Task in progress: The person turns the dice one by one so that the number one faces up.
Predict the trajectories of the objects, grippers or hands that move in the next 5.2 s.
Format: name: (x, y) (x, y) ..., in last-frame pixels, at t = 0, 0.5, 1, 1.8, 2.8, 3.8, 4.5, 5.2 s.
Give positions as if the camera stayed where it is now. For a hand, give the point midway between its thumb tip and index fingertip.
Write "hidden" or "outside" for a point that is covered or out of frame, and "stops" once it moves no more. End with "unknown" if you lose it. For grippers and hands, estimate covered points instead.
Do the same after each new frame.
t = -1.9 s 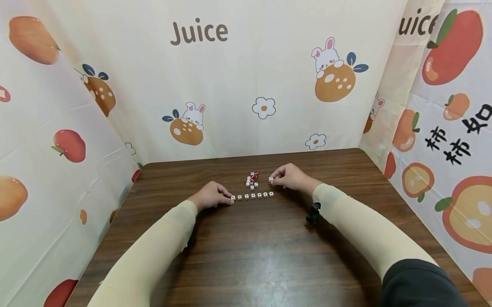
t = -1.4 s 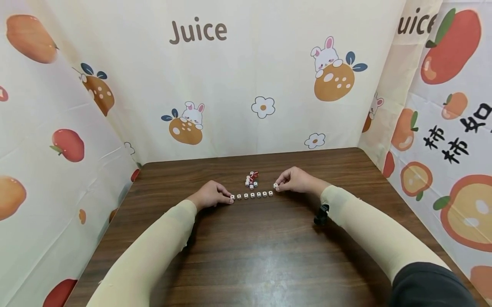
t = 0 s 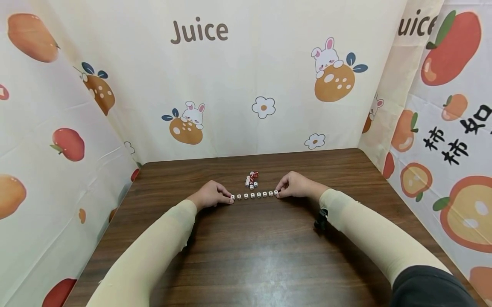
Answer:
right hand: (278, 197) (278, 197) (278, 196) (273, 190) (255, 184) (258, 189) (261, 188) (264, 187)

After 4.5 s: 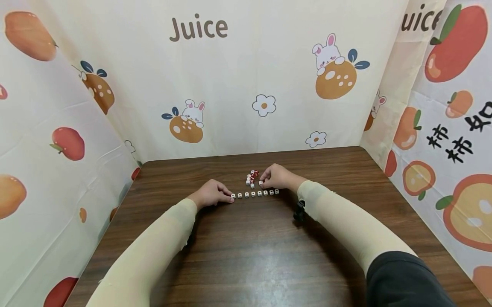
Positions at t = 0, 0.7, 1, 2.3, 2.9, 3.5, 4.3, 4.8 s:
white die: (261, 182) (264, 183) (264, 183) (264, 182) (273, 179) (284, 187) (283, 190) (283, 191)
right hand: (262, 187) (265, 186) (265, 187) (266, 186) (273, 183) (285, 192) (285, 195) (283, 191)

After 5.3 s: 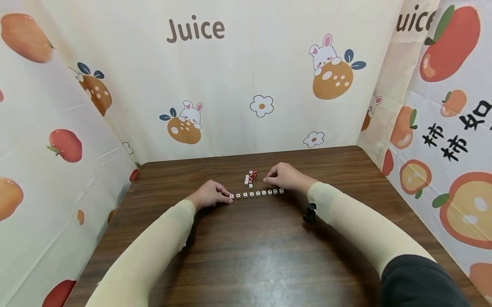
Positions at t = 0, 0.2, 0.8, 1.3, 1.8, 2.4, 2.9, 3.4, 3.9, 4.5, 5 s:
white die: (251, 186) (251, 186) (250, 185) (253, 186) (258, 184) (257, 184) (258, 183) (260, 183) (261, 182) (254, 183) (242, 185)
right hand: (266, 183) (258, 185) (251, 190) (254, 188) (259, 187) (257, 185) (258, 186) (262, 186) (262, 186) (254, 187) (242, 190)

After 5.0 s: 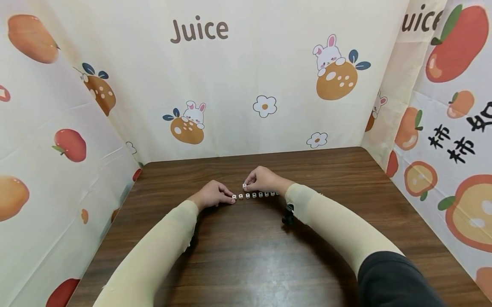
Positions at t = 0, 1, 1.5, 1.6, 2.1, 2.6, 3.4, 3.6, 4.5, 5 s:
right hand: (245, 190) (240, 193) (240, 191) (242, 190) (255, 183) (263, 180) (258, 175) (257, 174) (260, 180) (262, 181)

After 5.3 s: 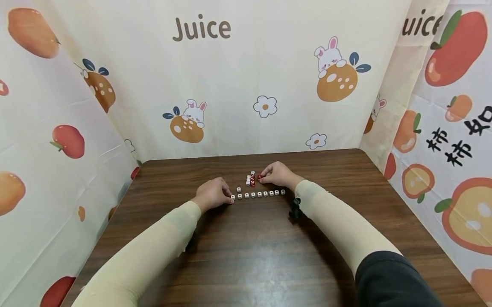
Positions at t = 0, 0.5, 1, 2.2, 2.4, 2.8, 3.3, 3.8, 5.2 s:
red die: (260, 177) (259, 178) (256, 180) (247, 186) stops
right hand: (261, 181) (260, 181) (258, 184) (248, 191) (247, 191) (247, 191) (249, 182) (255, 182) (259, 184)

